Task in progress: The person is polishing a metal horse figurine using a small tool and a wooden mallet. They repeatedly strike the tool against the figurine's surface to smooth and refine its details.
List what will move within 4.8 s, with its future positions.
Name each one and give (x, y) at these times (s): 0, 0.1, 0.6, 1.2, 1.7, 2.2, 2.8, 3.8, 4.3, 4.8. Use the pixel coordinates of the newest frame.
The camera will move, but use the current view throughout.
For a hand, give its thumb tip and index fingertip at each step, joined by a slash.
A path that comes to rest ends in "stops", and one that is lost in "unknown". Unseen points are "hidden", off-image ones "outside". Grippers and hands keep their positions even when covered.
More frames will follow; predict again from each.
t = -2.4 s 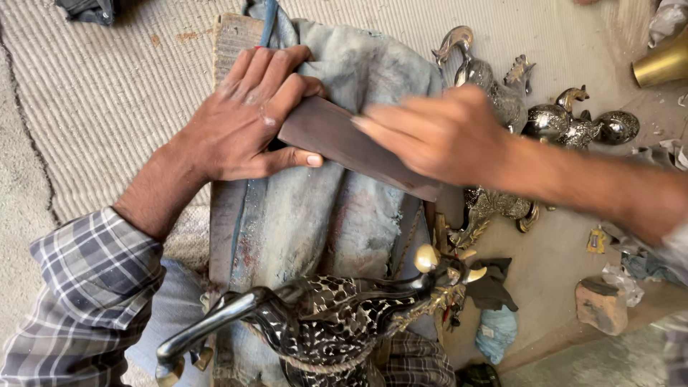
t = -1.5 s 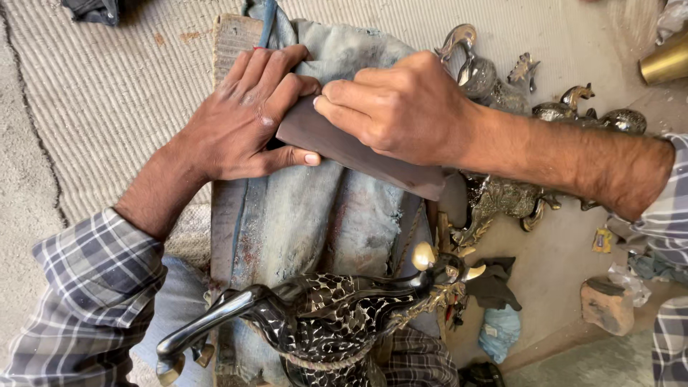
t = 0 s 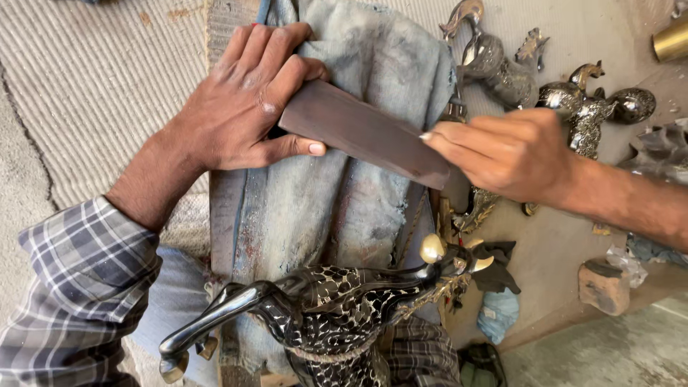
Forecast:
flat brown sharpening stone: (368, 133) (368, 133) (368, 133) (368, 133) (368, 133) (368, 133) (368, 133) (368, 133) (346, 96) (190, 201)
small metal chisel with red band: (427, 137) (427, 136) (427, 135) (427, 133) (471, 194) (449, 340) (452, 362) (420, 309) (443, 295) (438, 289)
left hand: (326, 154)/(315, 69) (321, 152)/(310, 69) (322, 151)/(309, 64) (316, 149)/(305, 67) (222, 104)/(209, 0) (458, 359)/(449, 329) (445, 362)/(470, 360) (405, 265)/(431, 276) (307, 104)/(350, 57) unknown
right hand: (410, 142)/(401, 135) (383, 120)/(368, 108) (382, 107)/(368, 99) (437, 140)/(426, 136) (488, 193)/(472, 184) (439, 304)/(418, 298) (445, 327)/(424, 316) (430, 303)/(413, 295) (442, 303)/(438, 282) (433, 296)/(431, 277)

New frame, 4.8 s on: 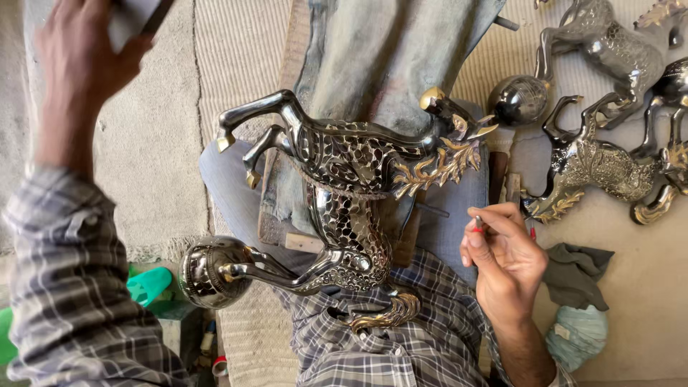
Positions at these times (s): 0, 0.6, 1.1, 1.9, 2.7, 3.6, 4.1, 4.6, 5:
flat brown sharpening stone: (282, 121) (156, 193) (164, 191) stops
small metal chisel with red band: (478, 229) hidden hidden (425, 314) (376, 222) (399, 223) (399, 226) stops
dark wooden mallet stick: (498, 181) (498, 181) (498, 181) (498, 181) (493, 202) (513, 218) (466, 233) (474, 227) (457, 236)
right hand: (471, 235)/(472, 215) (403, 298)/(397, 289) (385, 290)/(382, 287) (392, 333)/(392, 347) (480, 242)/(493, 200) (457, 269)/(479, 246) (444, 270)/(469, 234) (450, 269)/(475, 229) (452, 271)/(474, 235)

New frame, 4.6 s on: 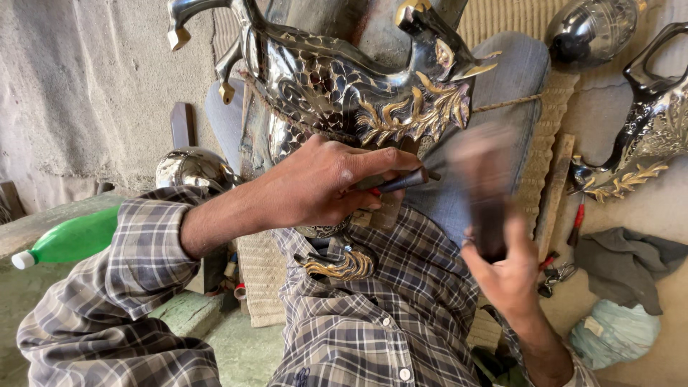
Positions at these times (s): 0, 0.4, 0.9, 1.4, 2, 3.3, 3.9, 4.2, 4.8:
dark wooden mallet stick: (484, 196) (461, 204) (508, 192) (478, 199) (493, 191) (514, 220) (454, 200) (503, 199) (475, 205)
left hand: (381, 205)/(416, 161) (378, 205)/(415, 163) (380, 206)/(416, 164) (382, 205)/(416, 162) (378, 194)/(409, 155) (379, 198)/(419, 173) stops
right hand: (464, 240)/(499, 197) (466, 241)/(498, 204) (470, 240)/(497, 198) (474, 236)/(498, 199) (475, 233)/(519, 189) (471, 234)/(527, 216) (463, 229)/(500, 200) (469, 231)/(501, 202) (475, 230)/(510, 206)

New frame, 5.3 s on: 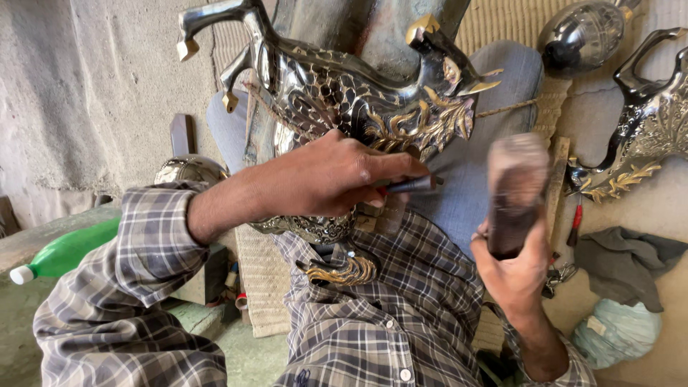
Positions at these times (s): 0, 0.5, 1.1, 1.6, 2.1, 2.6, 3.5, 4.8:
small metal chisel with red band: (399, 188) (399, 188) (392, 201) (391, 202) (388, 201) (392, 204) (394, 204) (312, 159)
dark wooden mallet stick: (515, 199) (475, 202) (572, 244) (515, 229) (456, 214) (528, 217) (504, 216) (528, 210)
left hand: (386, 201)/(431, 171) (390, 189)/(427, 168) (378, 210)/(428, 192) (379, 212)/(425, 195) (379, 213)/(430, 194) (377, 210)/(428, 196) (378, 211)/(420, 199) (325, 171)/(311, 134)
right hand: (478, 233)/(518, 204) (468, 239)/(499, 211) (477, 245)/(558, 243) (466, 236)/(516, 230) (471, 235)/(525, 227) (465, 231)/(501, 213) (470, 230)/(512, 217) (460, 217)/(490, 206)

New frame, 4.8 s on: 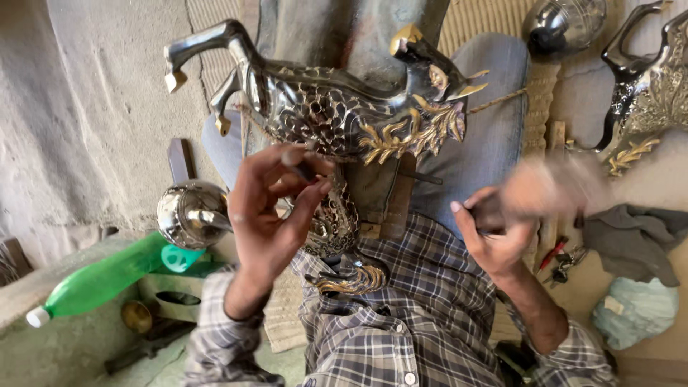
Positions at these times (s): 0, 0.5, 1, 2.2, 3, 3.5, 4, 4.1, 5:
small metal chisel with red band: (307, 172) (304, 188) hidden hidden hidden hidden (300, 191) (312, 196) (326, 190)
dark wooden mallet stick: (529, 197) (437, 177) (398, 186) (392, 192) (384, 170) (414, 171) (519, 185) (502, 166) (407, 173)
left hand: (322, 182)/(303, 149) (322, 195)/(295, 175) (317, 206)/(306, 195) (320, 197)/(310, 187) (318, 194)/(312, 181) (324, 191)/(317, 179) (318, 206)/(294, 169) (326, 208)/(306, 169) (342, 201)/(327, 165)
right hand: (462, 210)/(491, 196) (466, 214)/(513, 162) (469, 189)/(433, 161) (457, 187)/(410, 180) (481, 172)/(420, 150) (483, 171)/(434, 141) (463, 204)/(506, 174) (464, 210)/(505, 178) (454, 185)/(436, 134)

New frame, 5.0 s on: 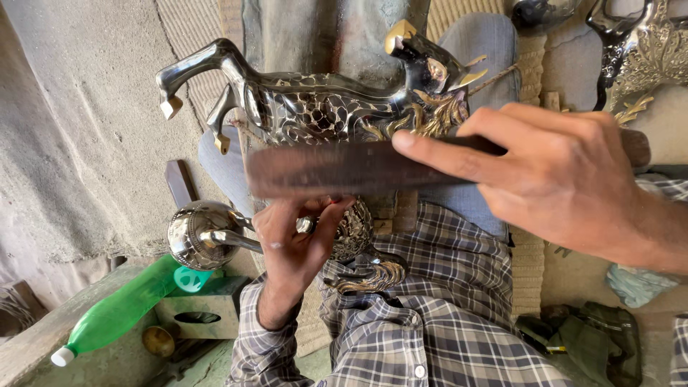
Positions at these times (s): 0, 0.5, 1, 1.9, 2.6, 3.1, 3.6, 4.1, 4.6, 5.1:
small metal chisel with red band: (329, 191) (335, 187) (337, 190) (334, 185) (304, 185) (359, 186) (365, 181) (366, 185) (360, 191) (370, 187)
dark wooden mallet stick: (409, 164) (404, 127) (414, 153) (442, 90) (510, 137) (528, 125) (491, 129) (459, 145) (461, 147) (513, 114)
left hand: (346, 200)/(328, 167) (345, 203)/(328, 171) (344, 201)/(336, 173) (340, 195)/(332, 164) (323, 199)/(298, 159) (360, 201)/(361, 160) (353, 193)/(367, 160) (353, 194)/(372, 160) (359, 195)/(374, 168) (367, 198)/(380, 163)
right hand: (455, 169)/(434, 123) (474, 164)/(434, 126) (493, 166)/(434, 124) (495, 149)/(499, 73) (484, 170)/(504, 130) (495, 185)/(537, 147) (501, 181)/(507, 128) (509, 168)/(519, 111) (520, 164)/(511, 111) (525, 156)/(520, 99)

